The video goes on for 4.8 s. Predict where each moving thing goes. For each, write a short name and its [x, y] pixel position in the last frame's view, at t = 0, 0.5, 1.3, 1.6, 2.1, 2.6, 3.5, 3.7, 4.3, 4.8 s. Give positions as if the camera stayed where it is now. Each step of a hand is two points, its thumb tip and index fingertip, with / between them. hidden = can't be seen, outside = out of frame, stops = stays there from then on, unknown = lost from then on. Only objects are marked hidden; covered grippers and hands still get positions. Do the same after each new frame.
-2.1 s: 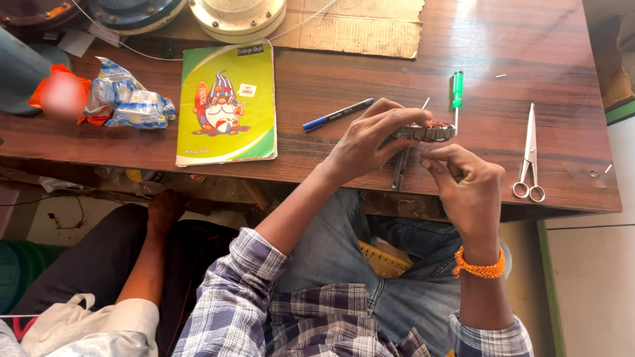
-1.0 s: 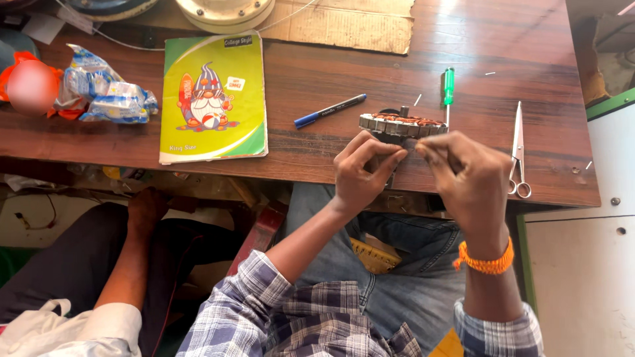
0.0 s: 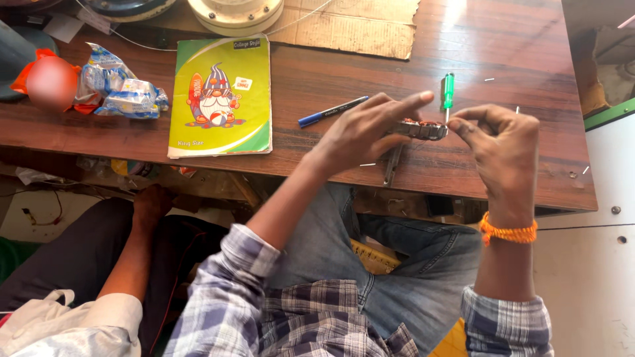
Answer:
thin copper wire: [446, 123] [408, 151] [424, 154] [415, 109] [445, 115] [424, 151] [421, 160] [412, 130] [433, 102] [454, 118]
left hand: [412, 146]/[424, 89] [405, 146]/[418, 88] [402, 148]/[397, 146] [401, 142]/[399, 149] [415, 146]/[413, 127] [407, 150]/[419, 83] [405, 152]/[400, 149] [398, 147]/[395, 150] [406, 142]/[401, 140] [411, 142]/[407, 87]
right hand: [450, 121]/[454, 116] [413, 153]/[412, 146] [443, 160]/[447, 157] [422, 104]/[427, 102] [448, 110]/[454, 107] [435, 156]/[438, 151] [433, 164]/[439, 162] [423, 127]/[430, 126] [439, 94]/[443, 91] [460, 115]/[466, 117]

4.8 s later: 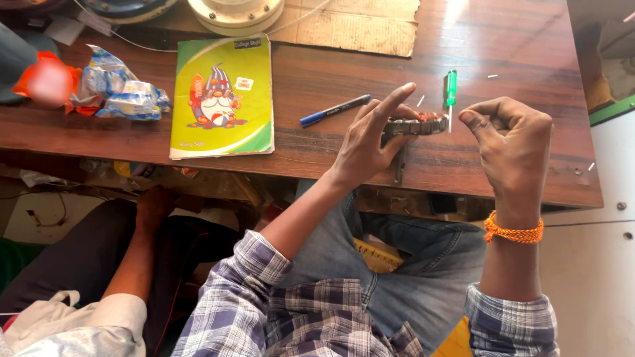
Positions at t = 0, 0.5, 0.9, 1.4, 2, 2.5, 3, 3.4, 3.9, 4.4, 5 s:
thin copper wire: [456, 116] [429, 146] [398, 157] [411, 161] [413, 102] [452, 104] [429, 139] [405, 151] [425, 155] [413, 113] [432, 96]
left hand: [413, 140]/[409, 85] [419, 138]/[426, 88] [410, 133]/[427, 94] [394, 152]/[400, 145] [403, 136]/[408, 135] [417, 136]/[416, 109] [416, 143]/[425, 63] [407, 140]/[431, 92] [413, 147]/[404, 142] [406, 136]/[403, 140] [405, 132]/[405, 132]
right hand: [463, 112]/[468, 114] [437, 146]/[441, 144] [405, 159]/[405, 156] [417, 166]/[418, 156] [417, 98]/[419, 93] [456, 97]/[459, 98] [439, 141]/[440, 140] [412, 151]/[412, 151] [439, 160]/[441, 155] [419, 108]/[424, 108] [437, 96]/[442, 92]

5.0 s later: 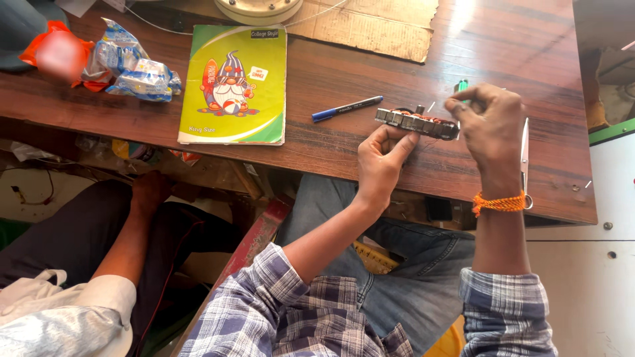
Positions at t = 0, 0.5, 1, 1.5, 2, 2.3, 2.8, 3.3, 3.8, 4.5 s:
thin copper wire: [443, 103] [454, 138] [406, 153] [420, 162] [420, 148] [417, 122] [442, 101] [464, 131] [403, 161] [425, 139]
left hand: [414, 136]/[414, 137] [418, 143]/[436, 80] [409, 144]/[432, 132] [407, 147]/[426, 142] [411, 147]/[403, 144] [407, 138]/[404, 144] [419, 139]/[416, 145] [411, 140]/[436, 81] [410, 145]/[430, 118] [409, 149]/[405, 149]
right hand: [448, 103]/[452, 100] [463, 141]/[463, 134] [411, 154]/[409, 146] [425, 168]/[423, 158] [431, 148]/[436, 145] [424, 115]/[427, 110] [447, 101]/[450, 96] [474, 133]/[473, 128] [410, 166]/[407, 157] [439, 132]/[443, 130]

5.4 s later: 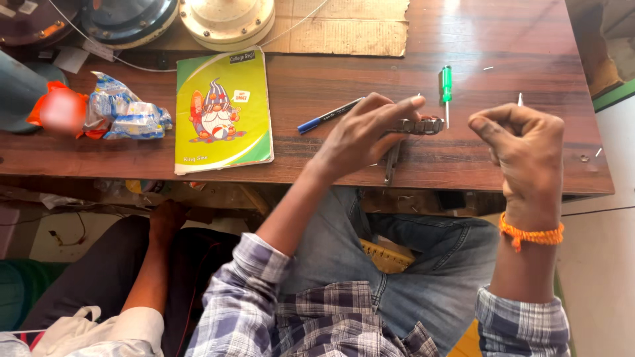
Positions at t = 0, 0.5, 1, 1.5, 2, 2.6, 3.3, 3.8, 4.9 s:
thin copper wire: [466, 122] [399, 168] [407, 158] [396, 102] [451, 110] [401, 164] [415, 140] [405, 98] [393, 174]
left hand: [407, 139]/[413, 92] [398, 141]/[413, 90] [402, 149]/[396, 143] [390, 134]/[389, 140] [415, 143]/[416, 108] [401, 141]/[414, 91] [400, 143]/[394, 142] [390, 134]/[389, 141] [405, 142]/[424, 114]
right hand: [470, 121]/[474, 119] [408, 171]/[404, 165] [415, 167]/[415, 161] [401, 95]/[402, 92] [456, 106]/[460, 105] [409, 166]/[407, 160] [427, 138]/[431, 136] [412, 92]/[413, 89] [398, 174]/[397, 170]

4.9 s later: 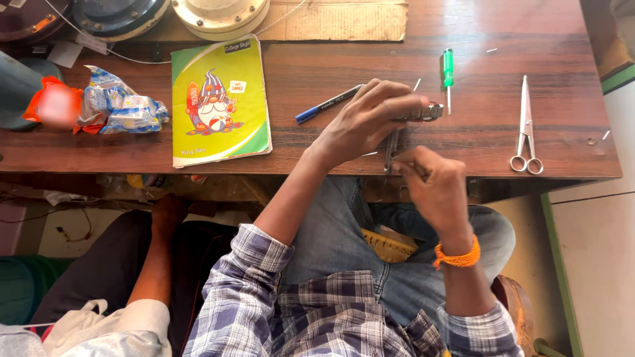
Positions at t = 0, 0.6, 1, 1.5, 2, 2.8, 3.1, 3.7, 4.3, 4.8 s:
thin copper wire: [393, 163] [413, 122] [409, 85] [453, 91] [419, 149] [423, 132] [411, 92] [464, 87] [421, 159] [399, 166]
left hand: [405, 129]/[423, 99] [399, 128]/[400, 125] [394, 123]/[400, 125] [404, 143]/[399, 120] [401, 129]/[403, 61] [402, 133]/[397, 128] [393, 122]/[396, 127] [408, 130]/[402, 117] [406, 132]/[421, 69] [402, 137]/[404, 129]
right hand: [398, 163]/[397, 158] [427, 120]/[432, 117] [414, 78]/[415, 76] [457, 87]/[461, 84] [432, 152]/[428, 146] [443, 133]/[444, 127] [416, 85]/[417, 80] [469, 81]/[470, 78] [432, 163]/[426, 156] [409, 171]/[403, 163]

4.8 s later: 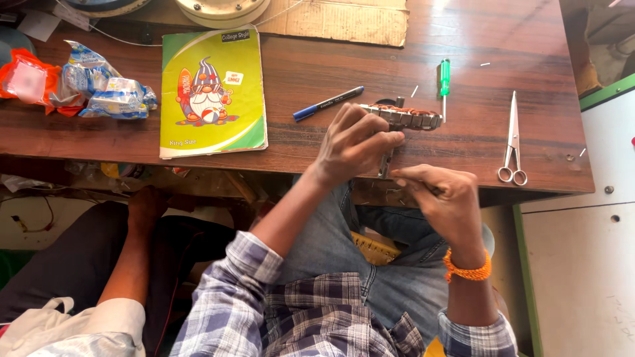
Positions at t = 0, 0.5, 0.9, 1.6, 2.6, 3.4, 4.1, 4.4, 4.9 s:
thin copper wire: [393, 171] [405, 97] [433, 93] [423, 154] [406, 119] [442, 113] [436, 124] [442, 114] [415, 151]
left hand: [397, 143]/[401, 135] [393, 126]/[390, 132] [398, 127]/[398, 132] [402, 142]/[418, 74] [396, 136]/[392, 140] [414, 145]/[423, 106] [406, 143]/[411, 101] [403, 144]/[412, 90] [399, 145]/[414, 77]
right hand: [403, 177]/[397, 168] [410, 93]/[414, 88] [440, 88]/[443, 85] [435, 158]/[431, 151] [414, 113]/[419, 110] [441, 111]/[443, 111] [438, 122]/[444, 127] [444, 109]/[448, 112] [422, 149]/[424, 148]

